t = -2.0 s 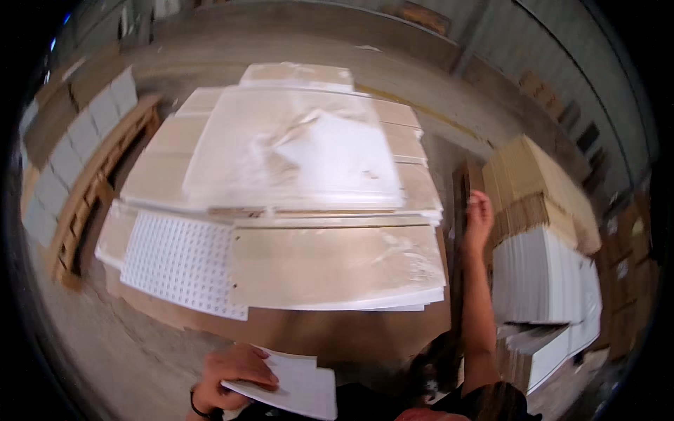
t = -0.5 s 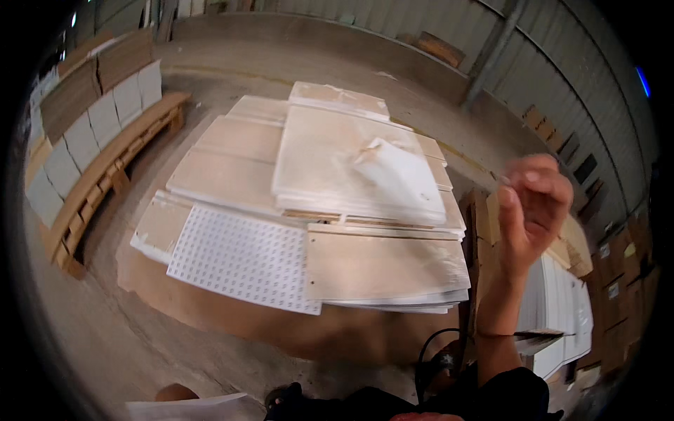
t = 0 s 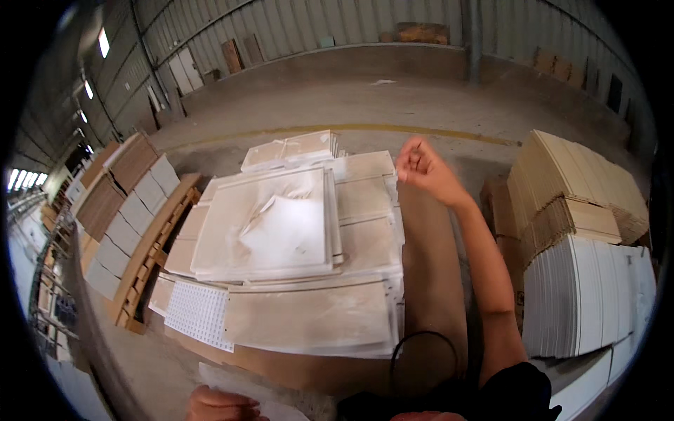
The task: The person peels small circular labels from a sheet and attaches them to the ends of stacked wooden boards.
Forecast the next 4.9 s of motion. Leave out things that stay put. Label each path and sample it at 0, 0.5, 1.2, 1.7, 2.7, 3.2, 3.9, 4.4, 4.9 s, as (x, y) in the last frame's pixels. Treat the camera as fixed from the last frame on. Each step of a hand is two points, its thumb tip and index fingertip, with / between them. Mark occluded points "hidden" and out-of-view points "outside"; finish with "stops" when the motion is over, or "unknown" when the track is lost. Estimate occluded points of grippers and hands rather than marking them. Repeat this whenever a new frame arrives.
folded white sheet of numbered round labels: (253, 396) (389, 355) (358, 377) (375, 367) (370, 326) (357, 321) (366, 323) (370, 325) (372, 329)
left hand: outside (366, 346)/(344, 339) (319, 370)/(319, 351) (336, 361)/(338, 342) (331, 322)/(315, 292) (317, 319)/(304, 301) (322, 314)/(321, 334) (326, 312)/(329, 312) (334, 316)/(333, 316)
right hand: (401, 175)/(403, 157) (384, 208)/(383, 198) (379, 200)/(380, 193) (378, 202)/(377, 201) (401, 200)/(392, 190) (373, 308)/(353, 271) (364, 304)/(349, 282) (361, 302)/(345, 281) (366, 297)/(357, 286)

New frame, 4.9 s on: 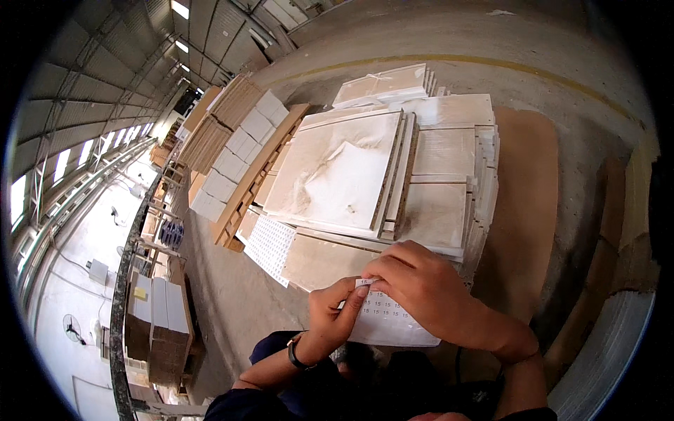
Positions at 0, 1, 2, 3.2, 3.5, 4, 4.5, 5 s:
folded white sheet of numbered round labels: (388, 318) (382, 322) (391, 319) (387, 322) (383, 325) (386, 326) (392, 325) (396, 329)
left hand: (363, 289)/(366, 286) (349, 277)/(358, 277) (345, 287)/(354, 289) (341, 291)/(351, 286) (337, 295)/(349, 290) (342, 298)/(353, 293) (346, 297)/(357, 290) (351, 301)/(361, 296)
right hand: (386, 287)/(380, 273) (380, 286)/(370, 271) (480, 168)/(476, 168) (478, 168)/(483, 161) (473, 176)/(478, 164) (473, 173)/(479, 164) (477, 187)/(475, 173) (478, 178)/(483, 173)

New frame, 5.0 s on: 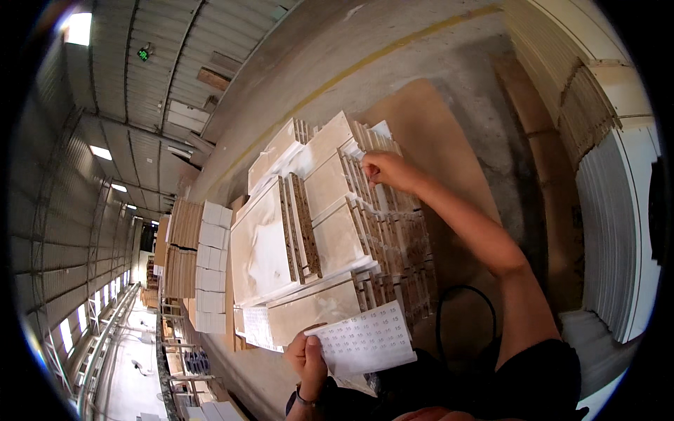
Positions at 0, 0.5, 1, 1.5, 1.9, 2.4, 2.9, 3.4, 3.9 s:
folded white sheet of numbered round labels: (361, 341) (332, 315) (313, 317) (314, 315) (318, 313) (330, 315) (328, 322) (325, 311) (327, 312)
left hand: (307, 337)/(319, 330) (280, 318)/(293, 313) (285, 316)/(284, 297) (291, 318)/(289, 299) (290, 313)/(295, 296) (303, 311)/(310, 297) (300, 310)/(305, 299) (292, 312)/(297, 299) (294, 314)/(298, 302)
right hand: (371, 183)/(371, 178) (304, 284)/(298, 271) (307, 298)/(305, 287) (305, 295)/(305, 285) (302, 288)/(287, 284) (310, 288)/(304, 286) (313, 293)/(310, 291) (374, 184)/(372, 179) (375, 188)/(377, 183)

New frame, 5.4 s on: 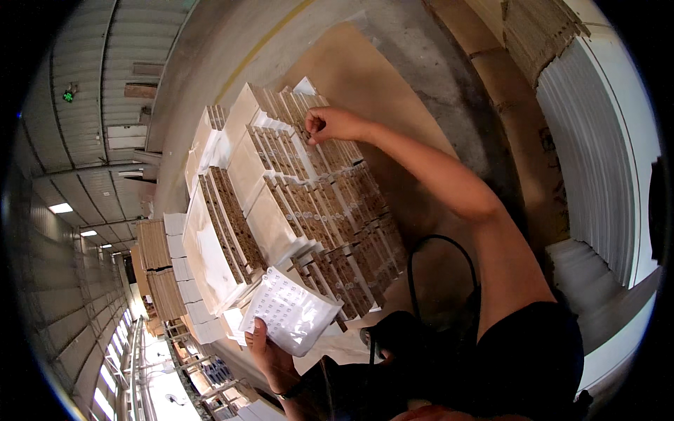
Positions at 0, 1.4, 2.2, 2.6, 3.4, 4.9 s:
left hand: (257, 320)/(259, 304) (261, 314)/(264, 299) (261, 320)/(263, 304) (262, 318)/(266, 304) (270, 320)/(269, 304) (257, 319)/(258, 305)
right hand: (311, 146)/(311, 135) (307, 146)/(309, 138) (318, 156)/(307, 142) (318, 149)/(315, 140) (274, 272)/(271, 263) (282, 140)/(286, 143)

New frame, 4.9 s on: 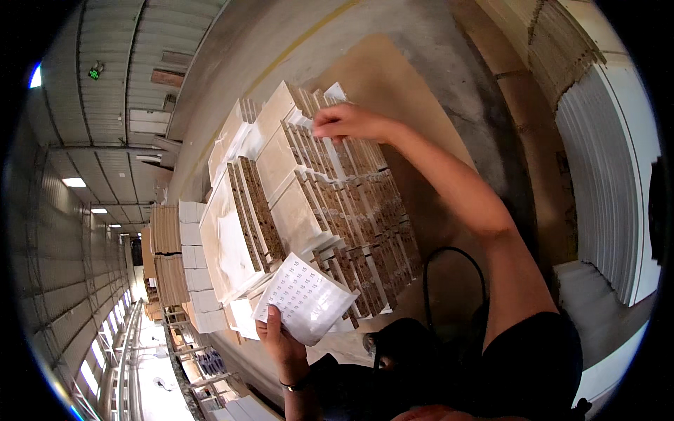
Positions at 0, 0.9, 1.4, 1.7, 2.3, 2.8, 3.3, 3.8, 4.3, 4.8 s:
folded white sheet of numbered round labels: (305, 299) (304, 298) (306, 293) (306, 291) (305, 296) (305, 293) (308, 292) (302, 295) (292, 308) (296, 307)
left hand: (270, 306)/(272, 293) (268, 306)/(270, 292) (271, 300)/(272, 286) (269, 300)/(270, 284) (268, 304)/(271, 289) (270, 300)/(270, 284) (271, 301)/(271, 286) (270, 303)/(272, 290) (269, 300)/(257, 291) (265, 302)/(272, 309)
right hand: (315, 137)/(318, 141) (349, 152)/(347, 151) (341, 151)/(344, 152) (350, 145)/(349, 142) (352, 151)/(353, 148) (349, 152)/(355, 154) (349, 150)/(355, 150) (281, 247)/(277, 240) (290, 300)/(257, 283) (291, 298)/(259, 285)

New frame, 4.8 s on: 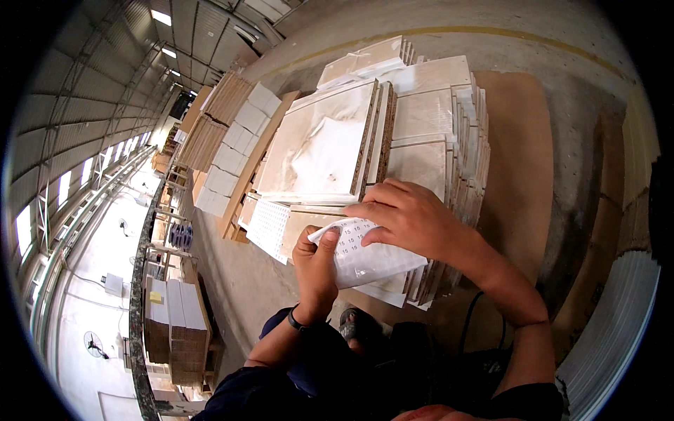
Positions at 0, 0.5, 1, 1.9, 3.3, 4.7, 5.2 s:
folded white sheet of numbered round labels: (366, 255) (371, 255) (376, 267) (385, 272) (363, 247) (356, 259) (356, 264)
left hand: (332, 228)/(332, 239) (313, 238)/(328, 233) (334, 231)/(342, 236) (350, 236)/(360, 242) (327, 226)/(329, 198) (320, 237)/(319, 209) (313, 243)/(314, 214)
right hand: (370, 244)/(353, 211) (374, 236)/(378, 221) (372, 236)/(381, 223) (371, 236)/(366, 228) (475, 164)/(471, 163) (483, 160)/(486, 148) (476, 163)/(479, 150)

